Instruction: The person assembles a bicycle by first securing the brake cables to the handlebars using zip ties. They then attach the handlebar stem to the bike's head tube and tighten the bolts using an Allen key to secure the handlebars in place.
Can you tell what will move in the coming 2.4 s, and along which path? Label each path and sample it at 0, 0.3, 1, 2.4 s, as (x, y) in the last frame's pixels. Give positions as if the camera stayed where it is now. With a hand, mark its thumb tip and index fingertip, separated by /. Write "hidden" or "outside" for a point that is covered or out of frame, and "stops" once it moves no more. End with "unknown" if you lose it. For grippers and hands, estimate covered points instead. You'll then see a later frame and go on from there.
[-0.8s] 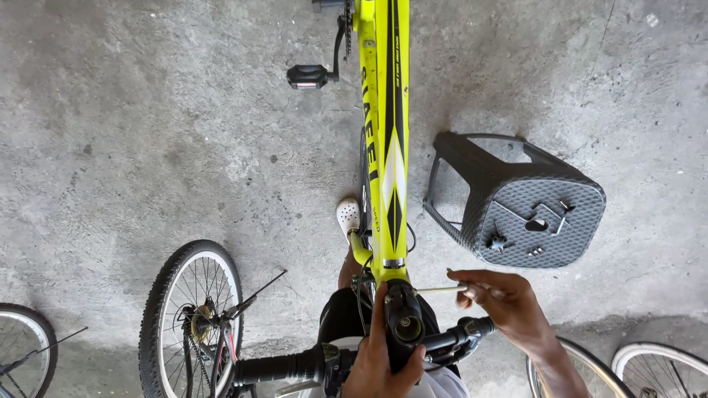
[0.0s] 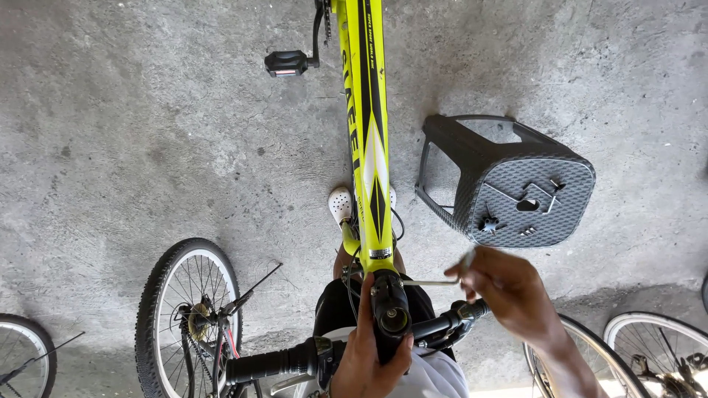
silver L-shaped Allen key: (445, 283) (441, 277) (452, 281) (458, 278)
right hand: (466, 277)/(456, 285) (453, 261)/(441, 234) (489, 329)/(470, 307) (490, 297)/(483, 295)

